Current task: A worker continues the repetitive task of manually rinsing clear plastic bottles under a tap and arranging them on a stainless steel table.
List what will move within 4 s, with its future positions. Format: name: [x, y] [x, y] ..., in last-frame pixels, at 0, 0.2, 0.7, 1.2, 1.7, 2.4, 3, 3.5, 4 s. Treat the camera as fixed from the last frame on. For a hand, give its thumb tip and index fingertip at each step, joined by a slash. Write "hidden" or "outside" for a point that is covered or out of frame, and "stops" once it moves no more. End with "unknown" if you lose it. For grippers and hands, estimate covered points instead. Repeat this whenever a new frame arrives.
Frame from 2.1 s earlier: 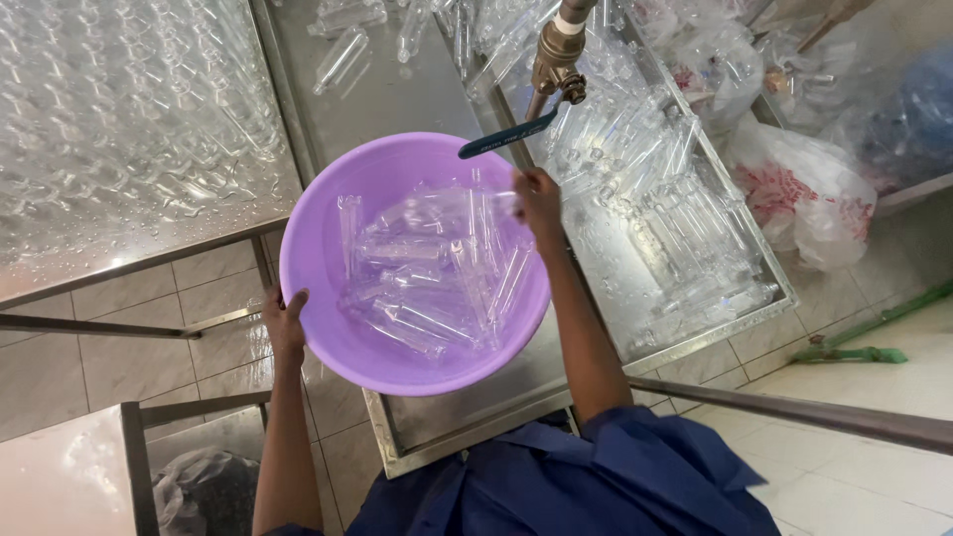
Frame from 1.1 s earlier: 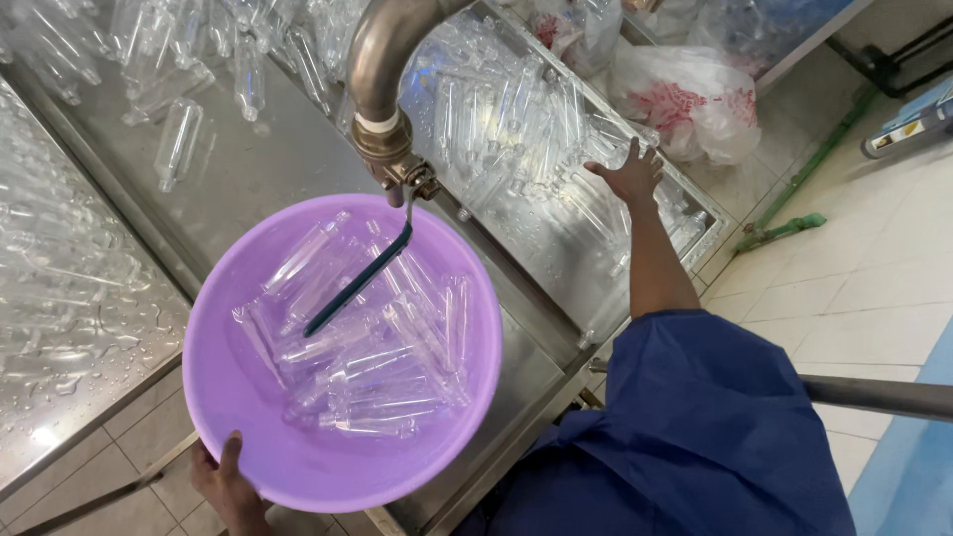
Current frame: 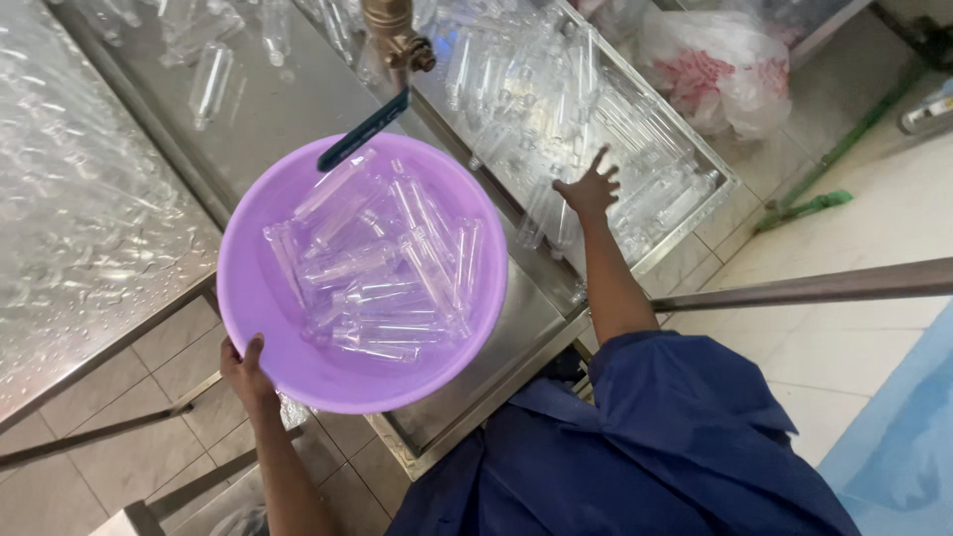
bunch of clear plastic bottles: [573, 176] [592, 179] [320, 248] [290, 287] [290, 287] [290, 287] [290, 287] hidden hidden
bunch of clear plastic bottles: hidden hidden hidden hidden hidden [573, 148] [577, 184] [345, 234] [345, 228]
left hand: [270, 339]/[255, 332] [265, 341]/[249, 330] [268, 334]/[256, 331] [244, 340]/[260, 345] [234, 334]/[258, 341] [231, 335]/[252, 352] [232, 335]/[256, 351] [246, 333]/[265, 348] [237, 341]/[257, 361]
right hand: [545, 187]/[611, 139] [562, 184]/[636, 156] [261, 260]/[303, 169] [350, 269]/[357, 214] [516, 204]/[491, 167] [540, 155]/[602, 134] [601, 165]/[566, 164] [313, 259]/[306, 173] [588, 163]/[624, 149]

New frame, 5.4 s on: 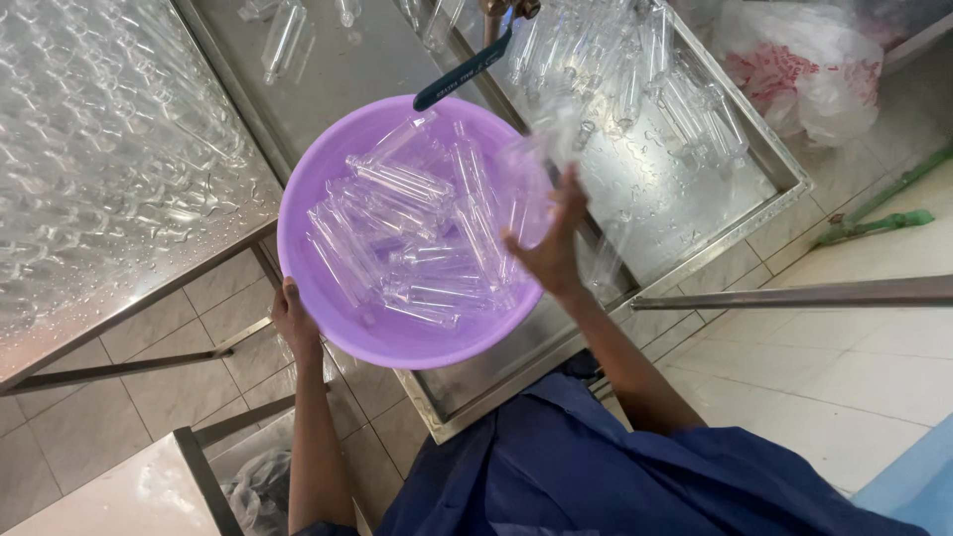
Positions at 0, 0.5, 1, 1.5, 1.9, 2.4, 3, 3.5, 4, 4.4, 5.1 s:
bunch of clear plastic bottles: [536, 176] [413, 307] [426, 315] [426, 315] [426, 315] hidden hidden hidden hidden hidden hidden
bunch of clear plastic bottles: hidden hidden [570, 238] [548, 111] [550, 108] [437, 143] [455, 135] hidden hidden hidden hidden
bunch of clear plastic bottles: hidden hidden hidden hidden hidden hidden [610, 53] [608, 103] [637, 152] [625, 171] [704, 165]
right hand: [502, 237]/[573, 182] [431, 368]/[399, 303] [572, 267]/[606, 229] [544, 91]/[565, 109] [524, 79]/[549, 96] [448, 200]/[449, 154] [577, 59]/[615, 46] [584, 122]/[640, 83] [665, 146]/[633, 142] [661, 167]/[625, 162] [628, 186]/[747, 154]

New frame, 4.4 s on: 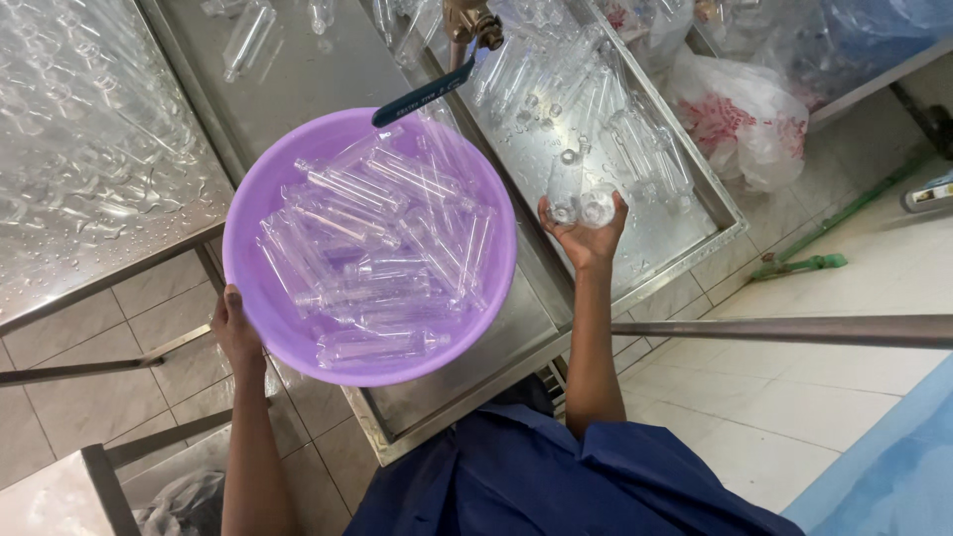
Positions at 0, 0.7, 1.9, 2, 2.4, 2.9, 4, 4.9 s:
bunch of clear plastic bottles: [581, 198] [652, 198] [347, 166] [343, 156] [343, 156] hidden hidden hidden
bunch of clear plastic bottles: hidden hidden hidden hidden hidden hidden [652, 138] [624, 158]
right hand: [613, 197]/[581, 190] [582, 212]/[689, 191] [383, 253]/[372, 210] [423, 186]/[421, 153] [365, 158]/[366, 113] [469, 226]/[484, 182] [613, 129]/[660, 91] [623, 121]/[641, 150]

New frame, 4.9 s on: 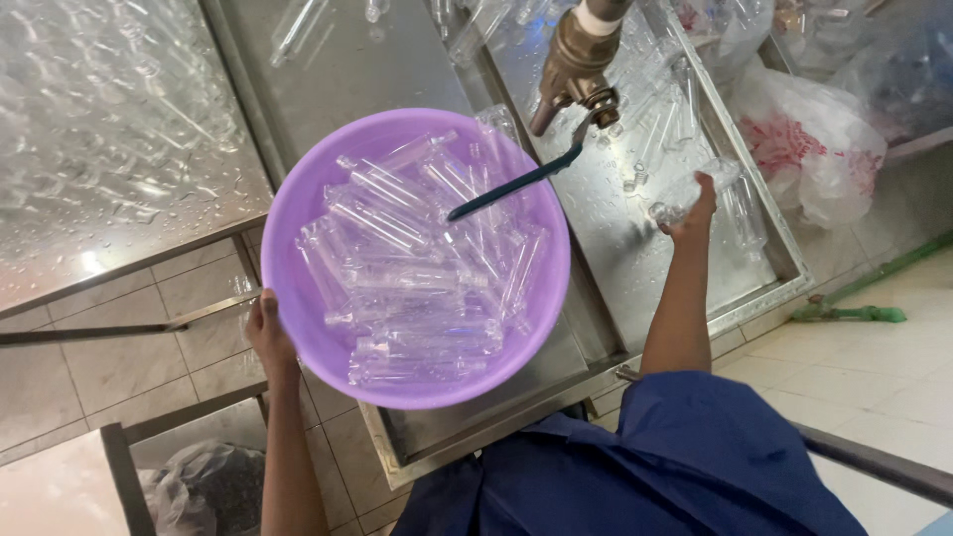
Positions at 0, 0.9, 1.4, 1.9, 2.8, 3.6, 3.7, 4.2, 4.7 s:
bunch of clear plastic bottles: [692, 197] [481, 199] [448, 189] [441, 192] hidden hidden hidden hidden hidden
left hand: [268, 291]/[291, 304] [277, 287]/[297, 295] [279, 288]/[296, 294] [276, 293]/[295, 305] [272, 295]/[293, 316] [274, 293]/[294, 310] [272, 292]/[293, 307] [296, 305]/[307, 294] [195, 420]/[222, 399]
right hand: [701, 160]/[712, 188] [483, 280]/[505, 173] [441, 261]/[447, 189] [448, 265]/[450, 182] [494, 263]/[540, 191] [396, 243]/[420, 195] [406, 249]/[430, 199] [472, 384]/[469, 376] [357, 427]/[348, 419]

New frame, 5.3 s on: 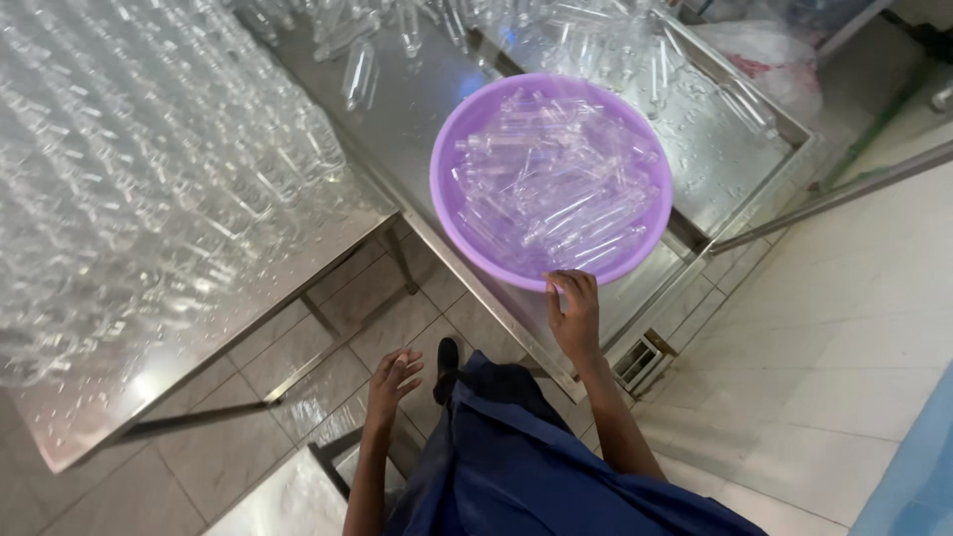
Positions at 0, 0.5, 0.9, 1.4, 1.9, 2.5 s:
clear plastic bottle: hidden hidden hidden [608, 75] [641, 43] [640, 42]
left hand: [403, 364]/[412, 357] [388, 251]/[400, 249] [475, 160]/[472, 123] [613, 99]/[623, 61] [635, 79]/[650, 31] [640, 77]/[646, 31]
right hand: [551, 290]/[546, 281] [520, 172]/[516, 123] [501, 139]/[535, 108] [696, 68]/[693, 68] [711, 10]/[692, 10] [685, 35]/[693, 6]

